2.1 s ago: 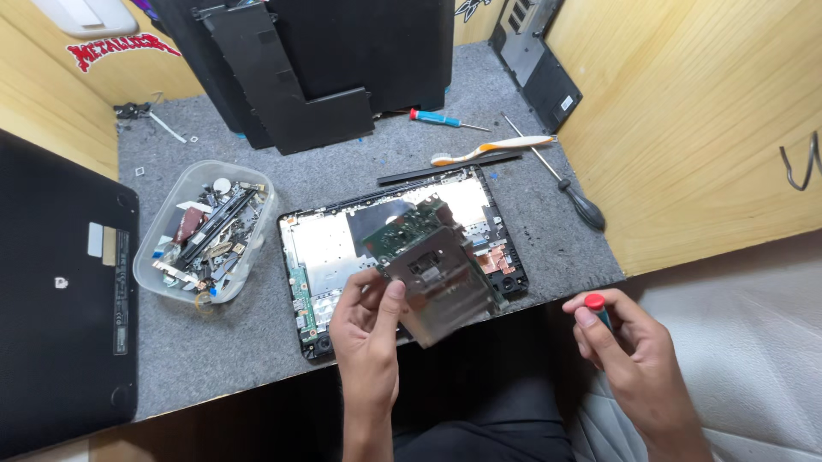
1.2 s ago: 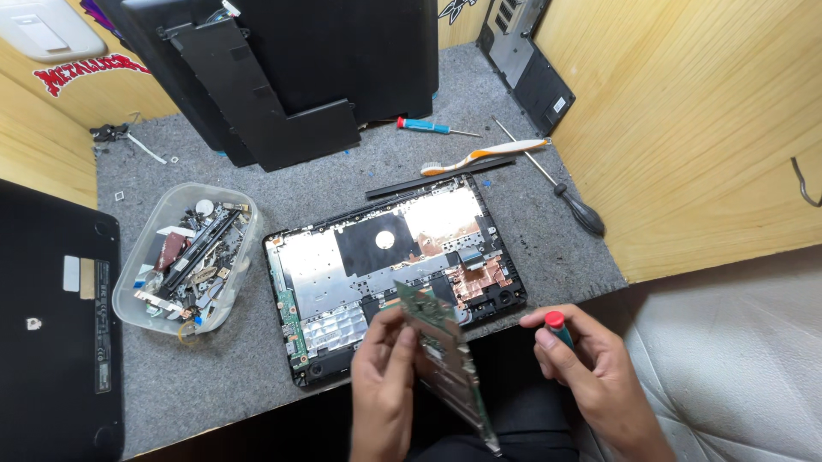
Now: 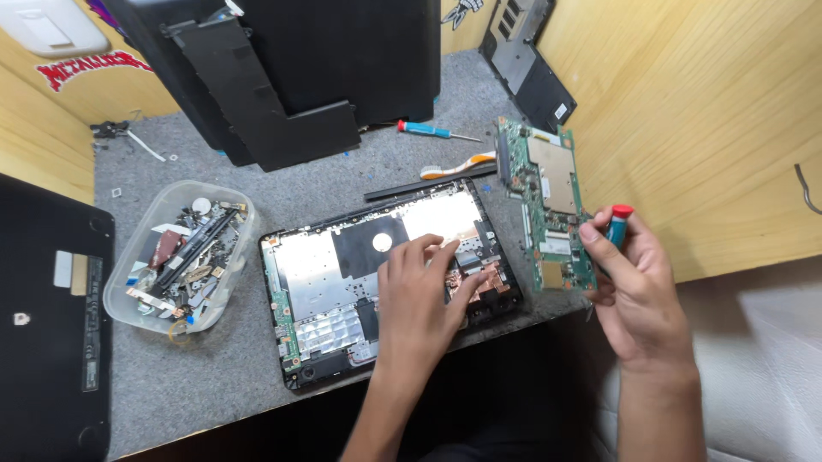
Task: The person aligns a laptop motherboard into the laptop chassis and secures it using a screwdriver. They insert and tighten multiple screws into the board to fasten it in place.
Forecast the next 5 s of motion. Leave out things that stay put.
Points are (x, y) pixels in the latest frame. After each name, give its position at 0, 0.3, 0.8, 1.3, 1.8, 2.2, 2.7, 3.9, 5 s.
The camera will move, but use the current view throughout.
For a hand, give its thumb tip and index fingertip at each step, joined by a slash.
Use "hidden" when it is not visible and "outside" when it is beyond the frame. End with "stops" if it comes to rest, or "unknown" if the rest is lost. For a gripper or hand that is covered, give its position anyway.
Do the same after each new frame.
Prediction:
green laptop motherboard: (543, 203) (524, 215) (525, 201) (495, 207) (462, 223) (476, 222) (477, 221) (467, 219) (399, 302)
teal screwdriver with red cap: (618, 227) (603, 227) (589, 226) (568, 219) (533, 221) (548, 229) (551, 226) (547, 227) (490, 244)
left hand: (485, 277)/(457, 243) (480, 277)/(467, 262) (466, 289)/(468, 287) (482, 286)/(474, 247) (458, 272)/(437, 219) (457, 271)/(430, 216) (467, 266)/(428, 211) (455, 259)/(427, 229) (369, 355)/(377, 343)
right hand: (584, 229)/(600, 226) (569, 228)/(587, 231) (556, 216)/(571, 221) (537, 214)/(550, 217) (498, 222)/(513, 219) (517, 224)/(536, 227) (518, 223)/(538, 224) (512, 218)/(533, 228) (444, 243)/(478, 259)

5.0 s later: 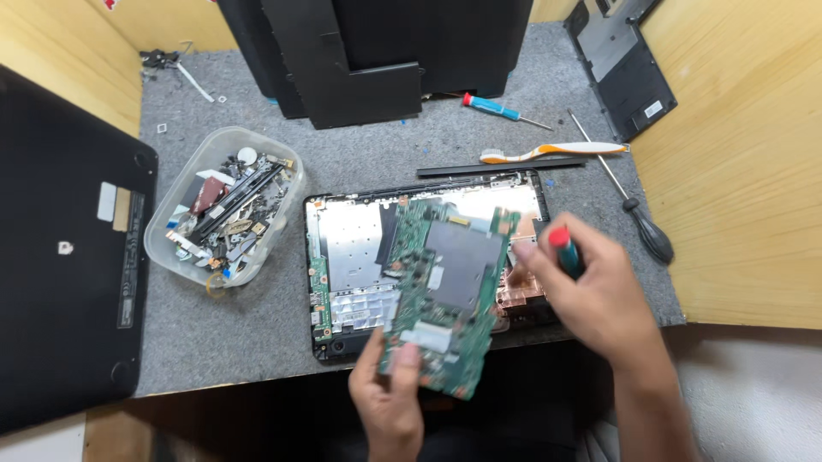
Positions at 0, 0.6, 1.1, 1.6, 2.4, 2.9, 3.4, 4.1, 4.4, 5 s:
green laptop motherboard: (447, 295) (336, 399) (339, 397) (343, 395) (346, 371) (422, 306) (461, 261) (385, 251) (365, 235) (360, 244)
open laptop chassis: (417, 267) (435, 262) (420, 241) (502, 271) (438, 282) stops
teal screwdriver with red cap: (566, 253) (355, 185) hidden hidden (582, 367) (491, 308) (516, 263) (434, 256) (418, 245) (413, 251)
left hand: (410, 345)/(418, 333) (375, 432)/(341, 411) unknown
right hand: (513, 243)/(549, 267) (349, 271)/(363, 180) (388, 167)/(396, 162) (600, 276)/(583, 258) (543, 374)/(592, 396) (454, 321)/(459, 325) (488, 271)/(480, 255) (409, 260)/(403, 265) (381, 242)/(379, 249) (375, 242)/(372, 239)

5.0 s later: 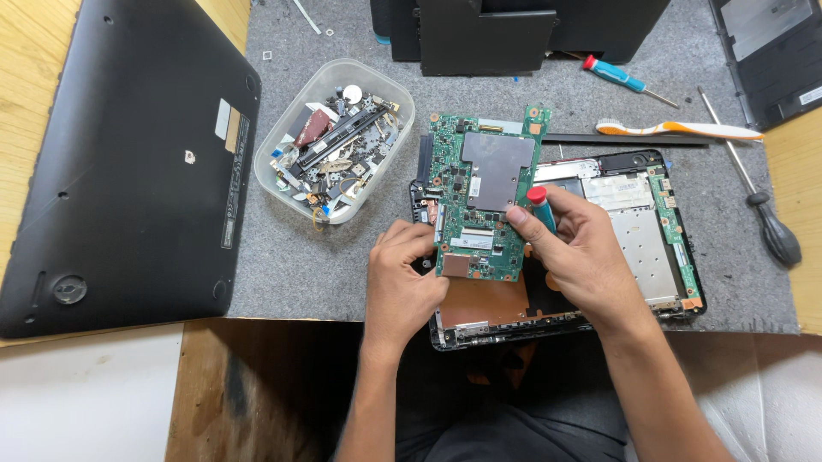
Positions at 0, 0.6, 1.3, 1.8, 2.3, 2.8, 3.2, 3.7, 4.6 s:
green laptop motherboard: (483, 196) (483, 193) (482, 194) (479, 196) (481, 211) (475, 224) (472, 246) (471, 248) (582, 182)
teal screwdriver with red cap: (543, 210) (544, 201) (544, 204) (536, 203) (543, 216) (535, 229) (532, 250) (536, 235) (628, 225)
left hand: (453, 253)/(461, 246) (454, 247)/(460, 244) (456, 252)/(455, 250) (430, 254)/(422, 206) (488, 280)/(482, 256) (479, 275)/(473, 268) (483, 290)/(481, 286) (433, 261)/(406, 218) (427, 268)/(443, 229)
right hand: (503, 195)/(494, 193) (509, 194)/(498, 191) (509, 200)/(500, 199) (510, 203)/(502, 200) (510, 217)/(508, 228) (499, 228)/(509, 246) (497, 254)/(508, 262) (496, 251)/(508, 231) (594, 234)/(614, 212)

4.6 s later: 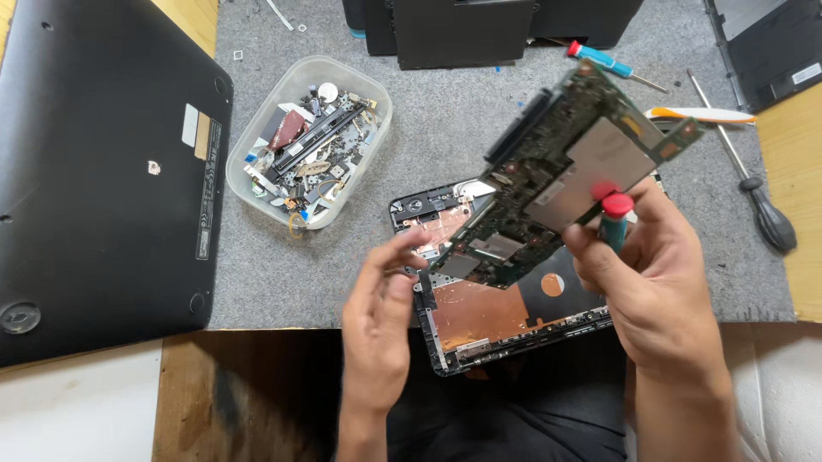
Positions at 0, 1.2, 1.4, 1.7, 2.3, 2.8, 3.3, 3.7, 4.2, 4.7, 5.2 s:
green laptop motherboard: (565, 180) (558, 317) (494, 341) (497, 343) (512, 299) (482, 302) (476, 310) (479, 315) (475, 306) (477, 305) (489, 310)
teal screwdriver with red cap: (614, 223) (650, 302) (556, 371) (580, 317) (585, 294) (551, 289) (544, 297) (547, 298) (542, 294) (544, 293) (560, 295)
left hand: (403, 278)/(420, 235) (487, 341)/(460, 268) (539, 419)/(504, 291) (469, 338)/(487, 335) (449, 271)/(444, 237) (432, 261)/(440, 252) (431, 263)/(439, 253) (428, 277)/(447, 254) (430, 258)/(416, 206) (407, 232)/(435, 202) (450, 278)/(464, 231)
right hand: (579, 234)/(599, 210) (596, 303)/(609, 288) (509, 392)/(503, 337) (539, 332)/(539, 301) (549, 302)/(548, 286) (515, 297)/(519, 295) (506, 302)/(512, 295) (508, 300)/(515, 298) (502, 293)/(507, 288) (504, 296)/(511, 289) (523, 302)/(527, 295)

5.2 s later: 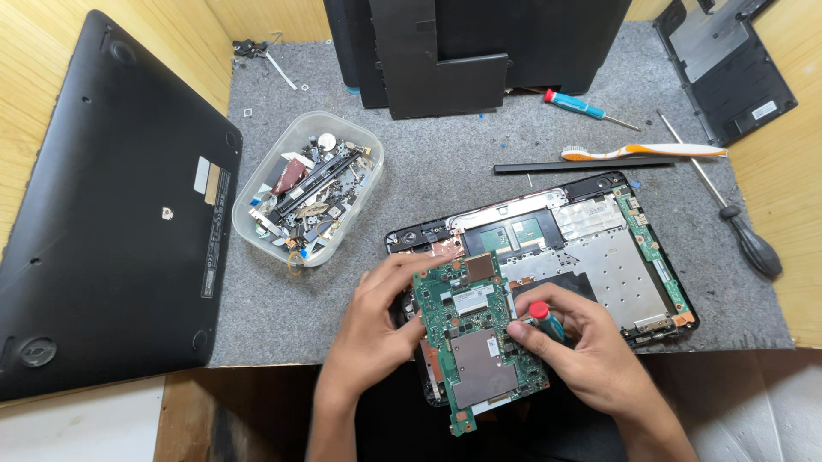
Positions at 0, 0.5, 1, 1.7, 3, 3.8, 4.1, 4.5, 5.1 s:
teal screwdriver with red cap: (548, 322) (537, 327) (536, 325) (541, 320) (542, 319) (532, 317) (531, 314) (530, 316) (525, 319)
left hand: (438, 307)/(449, 261) (426, 301)/(430, 301) (434, 309)/(437, 301) (431, 304)/(441, 295) (431, 300)/(441, 297) (396, 277)/(406, 250) (463, 307)/(455, 284) (464, 288)/(459, 278) (458, 268)/(442, 269)
right hand: (512, 329)/(516, 323) (502, 330)/(508, 325) (500, 325)/(508, 324) (505, 323)/(511, 321) (504, 325)/(507, 326) (495, 317)/(501, 319) (491, 316)/(494, 313) stops

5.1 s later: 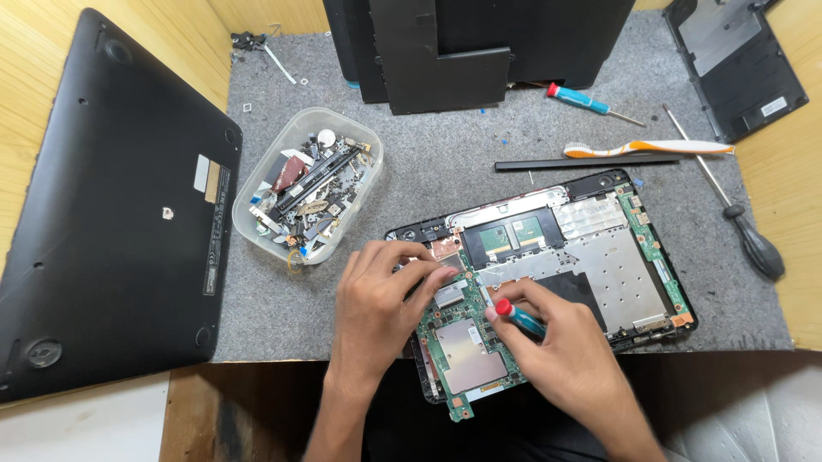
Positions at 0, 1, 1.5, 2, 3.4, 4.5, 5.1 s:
green laptop motherboard: (465, 331) (455, 324) (456, 318) (449, 311) (453, 299) (456, 290) (456, 290)
teal screwdriver with red cap: (521, 320) (516, 339) (533, 340) (531, 338) (537, 327) (765, 321) (781, 347)
left hand: (453, 271)/(438, 271) (425, 286)/(416, 254) (417, 299)/(394, 266) (404, 282)/(400, 251) (483, 339)/(455, 269) (561, 396)/(552, 329) (522, 378)/(537, 370)
right hand: (490, 318)/(492, 311) (488, 390)/(496, 325) (495, 384)/(511, 346) (494, 373)/(511, 346) (507, 352)/(516, 320) (749, 327)/(757, 299) (770, 343)/(763, 322)

